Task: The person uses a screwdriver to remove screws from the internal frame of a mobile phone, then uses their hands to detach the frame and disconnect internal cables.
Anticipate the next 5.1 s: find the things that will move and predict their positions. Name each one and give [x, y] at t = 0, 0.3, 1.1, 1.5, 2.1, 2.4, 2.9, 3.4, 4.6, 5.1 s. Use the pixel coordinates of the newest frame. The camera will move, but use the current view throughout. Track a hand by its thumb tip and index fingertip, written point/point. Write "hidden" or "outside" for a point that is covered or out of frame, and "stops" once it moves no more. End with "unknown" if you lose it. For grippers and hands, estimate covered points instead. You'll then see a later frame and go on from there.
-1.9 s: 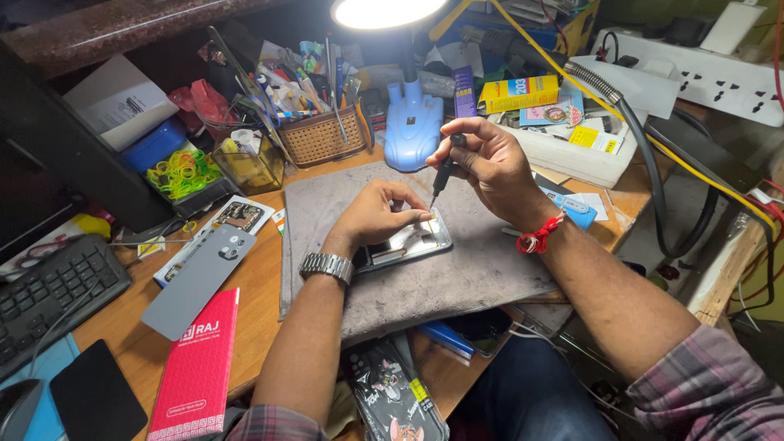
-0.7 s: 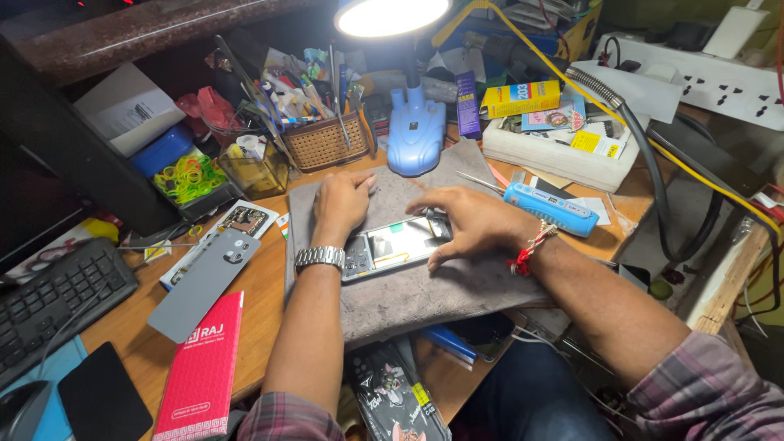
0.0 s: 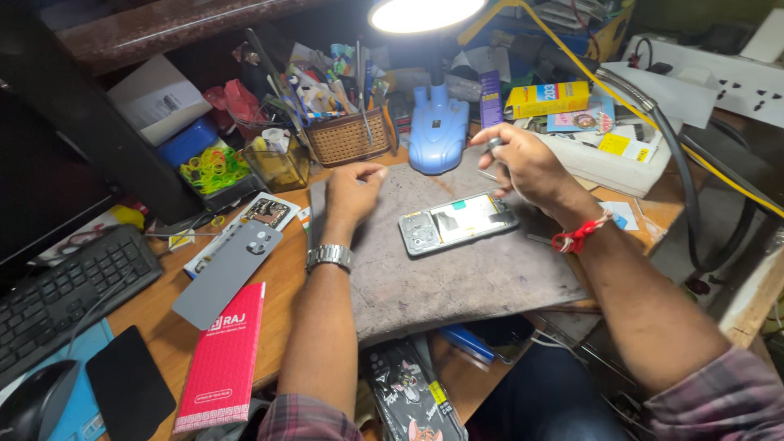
black precision screwdriver: [492, 149] [438, 158] [431, 181] [423, 185] [417, 187] [422, 185] [420, 185] [422, 180] [430, 171] [415, 186]
left hand: [383, 172]/[380, 169] [404, 181]/[401, 177] [411, 202]/[410, 199] [412, 209]/[412, 204] [411, 216]/[414, 207] [414, 216]/[415, 207] [415, 214]/[417, 207] [415, 216]/[416, 208] [373, 166]/[362, 176] [343, 185]/[337, 193]
right hand: [489, 155]/[472, 145] [437, 146]/[432, 136] [427, 162]/[425, 146] [417, 171]/[411, 153] [409, 174]/[398, 160] [416, 169]/[407, 153] [421, 179]/[403, 159] [417, 168]/[406, 148] [434, 149]/[435, 132] [415, 171]/[412, 152]

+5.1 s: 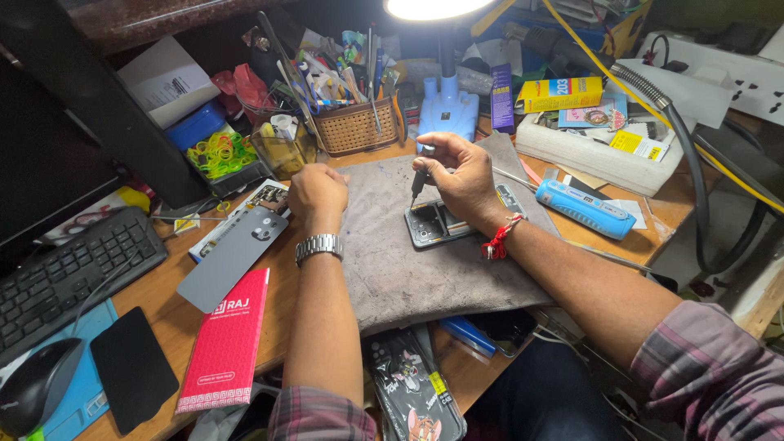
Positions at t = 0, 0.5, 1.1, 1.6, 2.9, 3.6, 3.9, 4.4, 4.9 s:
black precision screwdriver: [420, 178] [411, 183] [415, 183] [414, 181] [410, 183] [413, 183] [417, 174] [446, 169] [424, 185]
left hand: [347, 176]/[340, 183] [352, 184]/[348, 188] [399, 181]/[393, 179] [349, 147]/[347, 142] [402, 213]/[408, 206] [400, 212]/[407, 206] [402, 213]/[408, 205] [350, 159]/[346, 164] [346, 179]/[342, 182]
right hand: [420, 162]/[417, 143] [417, 171]/[399, 155] [409, 170]/[400, 150] [413, 168]/[399, 150] [411, 173]/[398, 154] [411, 170]/[405, 149] [422, 157]/[414, 134] [445, 140]/[445, 124] [421, 169]/[418, 152]

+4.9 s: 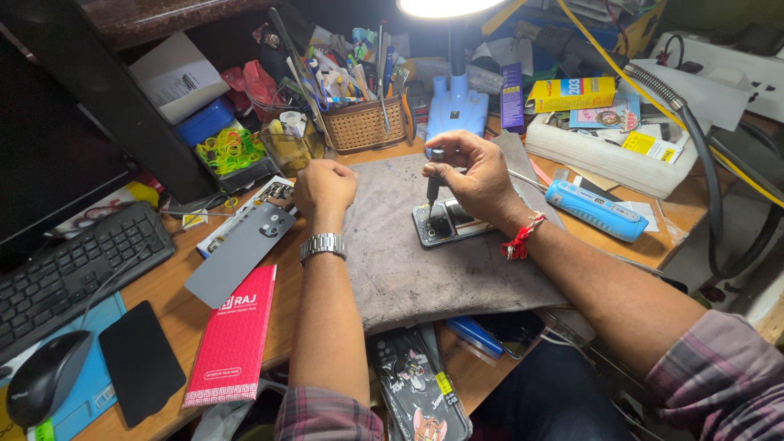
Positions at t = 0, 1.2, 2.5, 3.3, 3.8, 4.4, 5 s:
black precision screwdriver: [434, 183] [423, 193] [425, 190] [427, 177] [423, 193] stops
left hand: [354, 175]/[351, 178] [358, 188]/[353, 187] [410, 216]/[412, 204] [412, 222]/[417, 215] [355, 166]/[347, 171] [358, 179]/[352, 182] [353, 174]/[347, 178]
right hand: [431, 166]/[429, 150] [415, 188]/[403, 170] [418, 181]/[410, 161] [431, 161]/[422, 142] [423, 175]/[413, 159] [412, 190]/[398, 173] [416, 189]/[403, 172]

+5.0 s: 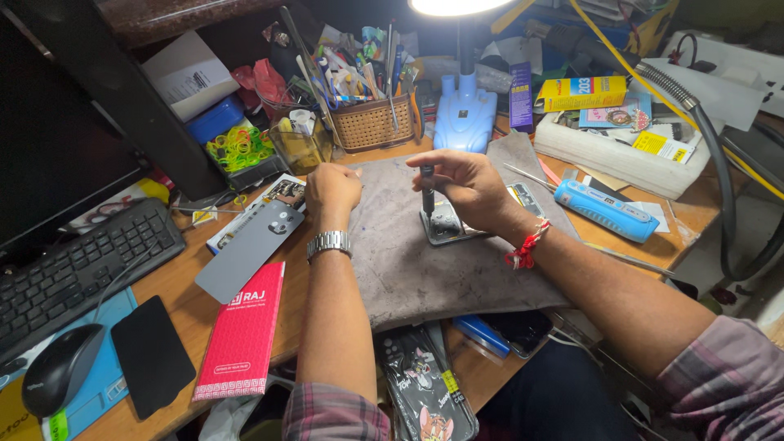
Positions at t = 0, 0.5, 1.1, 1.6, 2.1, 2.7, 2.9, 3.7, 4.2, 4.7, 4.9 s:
black precision screwdriver: [428, 196] [431, 196] [429, 195] [433, 180] [468, 171] [455, 177] [455, 177] [453, 185] [450, 185] [449, 183] [451, 177]
left hand: [360, 171]/[353, 176] [393, 175]/[393, 170] [410, 217]/[415, 210] [418, 226]/[423, 219] [365, 168]/[361, 172] [366, 183]/[364, 186] [360, 181]/[363, 185] [361, 180]/[358, 182] [361, 181]/[361, 183] [409, 184]/[405, 181] [423, 190]/[422, 185]
right hand: [423, 187]/[410, 170] [422, 183]/[414, 163] [425, 183]/[417, 163] [434, 166]/[424, 142] [461, 152]/[461, 137] [452, 161]/[448, 145] [452, 163]/[447, 147] [445, 178]/[433, 165] [444, 171]/[433, 157] [443, 173]/[431, 156] [448, 168]/[434, 147]

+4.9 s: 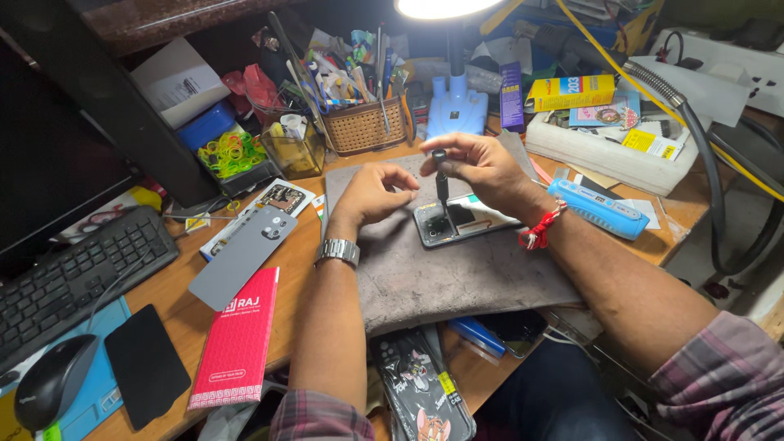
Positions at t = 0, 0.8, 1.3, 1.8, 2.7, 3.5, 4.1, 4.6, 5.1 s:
black precision screwdriver: [441, 181] [441, 180] [447, 169] [430, 194] [430, 202] [428, 202] [428, 195] [439, 170] [439, 167]
left hand: [415, 195]/[414, 189] [431, 215]/[431, 203] [392, 177]/[388, 177] [339, 168]/[332, 180] [350, 176]/[342, 185] [372, 173]/[364, 175] [419, 223]/[422, 213] [428, 224]/[428, 217] [424, 210]/[422, 206]
right hand: [438, 172]/[424, 152] [439, 167]/[428, 140] [450, 147]/[447, 128] [428, 179]/[421, 164] [420, 193]/[406, 180] [422, 189]/[408, 172] [425, 184]/[411, 159] [439, 153]/[433, 126] [445, 150]/[441, 122]

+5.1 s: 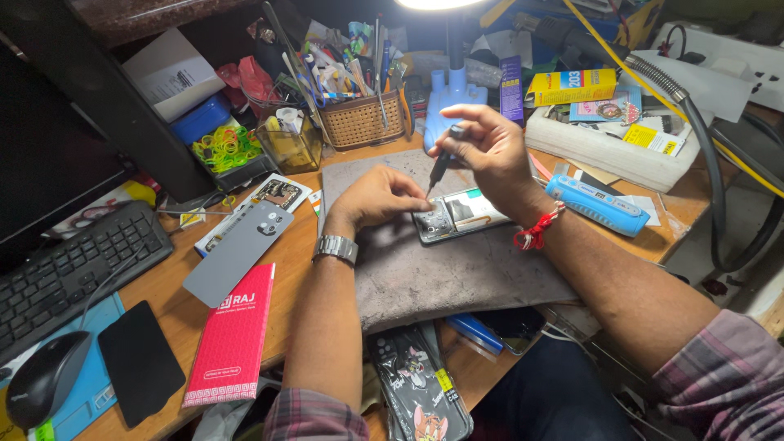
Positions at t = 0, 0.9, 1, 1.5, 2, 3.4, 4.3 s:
black precision screwdriver: [441, 162] [443, 195] [444, 196] [444, 202] [444, 205] [447, 208] [447, 194]
left hand: [424, 205]/[423, 201] [355, 181]/[351, 182] [355, 183]/[352, 183] [355, 184]/[351, 182] [427, 205]/[409, 202] [428, 199]/[418, 204] [425, 204]/[419, 200]
right hand: [446, 144]/[443, 116] [440, 178]/[428, 164] [439, 180]/[427, 166] [445, 198]/[425, 188] [445, 203]/[423, 190] [453, 209]/[436, 198] [447, 185]/[428, 171]

